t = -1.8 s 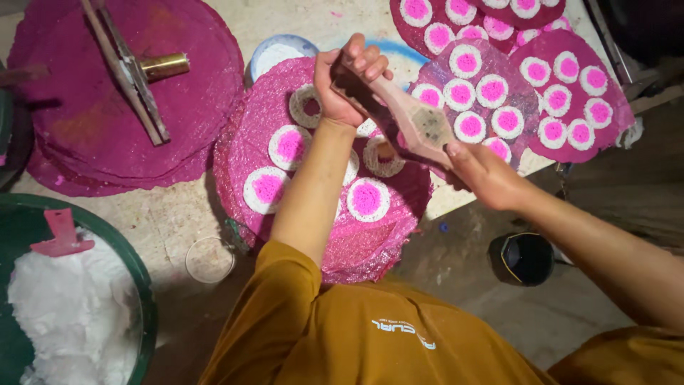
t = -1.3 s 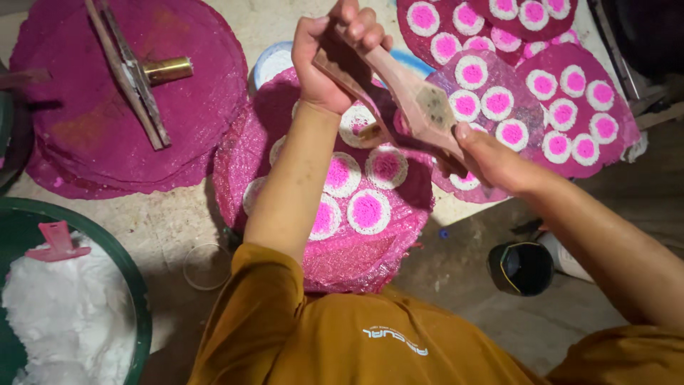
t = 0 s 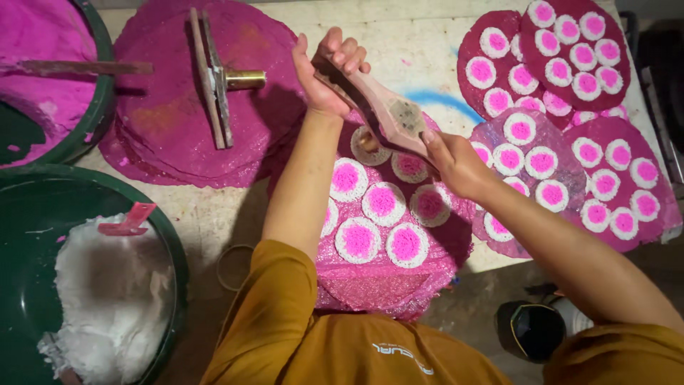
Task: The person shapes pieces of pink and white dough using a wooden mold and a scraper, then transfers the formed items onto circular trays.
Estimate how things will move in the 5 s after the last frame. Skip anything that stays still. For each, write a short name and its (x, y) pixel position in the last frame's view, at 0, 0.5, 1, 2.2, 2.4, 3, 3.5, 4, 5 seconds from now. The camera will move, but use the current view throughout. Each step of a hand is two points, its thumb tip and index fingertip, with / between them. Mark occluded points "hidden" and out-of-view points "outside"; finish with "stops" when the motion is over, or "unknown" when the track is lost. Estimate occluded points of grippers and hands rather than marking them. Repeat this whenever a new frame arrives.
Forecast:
wooden press mold with brass nozzle: (395, 118) (365, 82) (269, 72) (220, 75) stops
round pink mesh tray with dough rounds: (372, 195) (372, 195) (372, 195) (378, 192) (375, 189) (387, 193) (419, 182) (538, 49) (470, 67)
left hand: (302, 37)/(330, 55) (224, 45)/(258, 12) (185, 312)/(202, 296) (287, 209)/(279, 193) (291, 208)/(284, 198) (306, 199)/(302, 194) (353, 170)/(352, 168) (479, 25)/(480, 24) (305, 181)/(298, 173)
right hand: (429, 128)/(432, 161) (396, 113)/(383, 145) (218, 137)/(223, 133) (464, 204)/(469, 189) (461, 202)/(466, 192) (468, 196)/(476, 190) (522, 152)/(521, 154) (654, 4)/(655, 5) (509, 125)/(507, 108)

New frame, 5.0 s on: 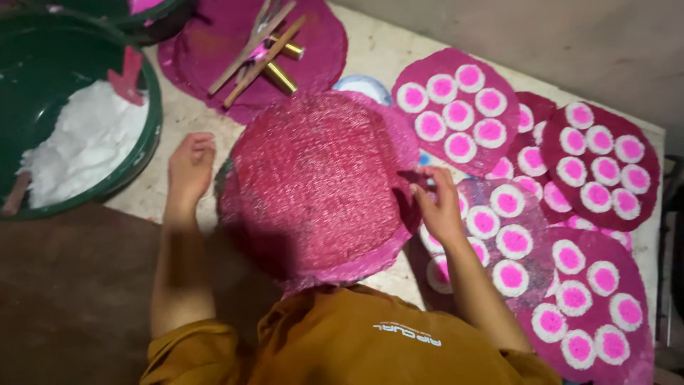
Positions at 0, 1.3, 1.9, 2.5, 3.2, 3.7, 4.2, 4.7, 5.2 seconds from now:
wooden press mold with brass nozzle: (260, 56) (374, 236) (418, 207) (358, 203) (319, 183) (326, 175) (338, 189) (419, 236) (394, 234)
thin shaping ring: hidden hidden (165, 194) (231, 207) (231, 207) (231, 207) (231, 207) (237, 209) (237, 166)
left hand: (212, 146)/(212, 137) (266, 214)/(303, 222) (162, 221)/(163, 215) (175, 161)/(206, 136) (149, 106)/(164, 118) (181, 108)/(191, 122) (205, 119)/(214, 133) (233, 241)/(225, 172) (240, 235)/(266, 163)
right hand: (414, 188)/(419, 172) (332, 331)/(328, 278) (345, 314)/(325, 296) (275, 255)/(261, 279) (232, 191)/(259, 232) (248, 187)/(273, 205) (276, 200)/(286, 237) (348, 279)/(321, 278) (293, 297)/(301, 300)

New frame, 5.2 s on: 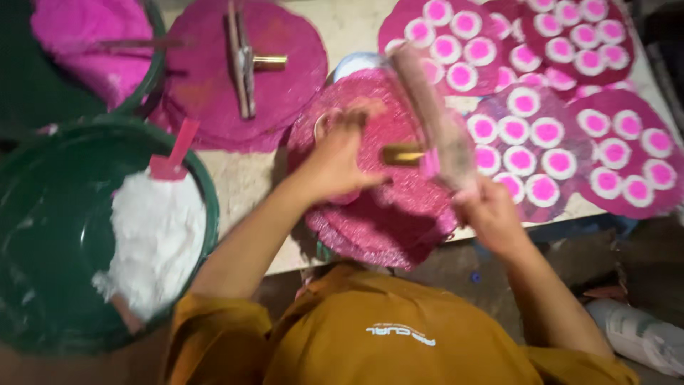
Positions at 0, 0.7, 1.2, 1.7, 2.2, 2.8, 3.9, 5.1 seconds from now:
wooden press mold with brass nozzle: (445, 150) (269, 377) (235, 271) (42, 299) outside outside outside outside
thin shaping ring: (335, 128) (301, 151) stops
long flat wooden scraper: (134, 44) (134, 44) (134, 44) (134, 44) (134, 44) (68, 56) outside (19, 237)
left hand: (377, 176)/(375, 97) (245, 363)/(264, 340) (189, 308)/(211, 287) (198, 309)/(192, 283) (69, 314)/(52, 298) outside outside (15, 240)/(17, 220)
right hand: (458, 189)/(455, 196) outside/(323, 368) (301, 220)/(302, 212) (301, 242)/(297, 224) (106, 152)/(77, 142) (69, 65)/(55, 61) outside (51, 251)/(41, 241)

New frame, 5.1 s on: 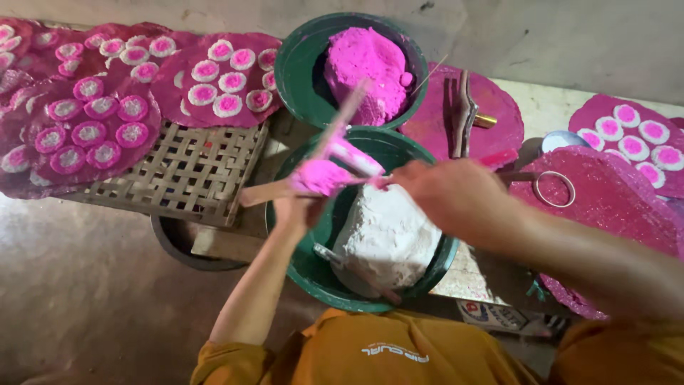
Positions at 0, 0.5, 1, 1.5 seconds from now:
wooden press mold with brass nozzle: (315, 174) (310, 149) (332, 155) (334, 196)
long flat wooden scraper: (427, 179) (406, 210) (436, 192) (439, 196)
left hand: (332, 184)/(329, 171) (334, 160)/(326, 129) (339, 167)/(318, 128) (353, 201)/(348, 186)
right hand: (428, 198)/(409, 188) (403, 218)/(393, 194) (426, 203)/(410, 181) (412, 213)/(395, 200)

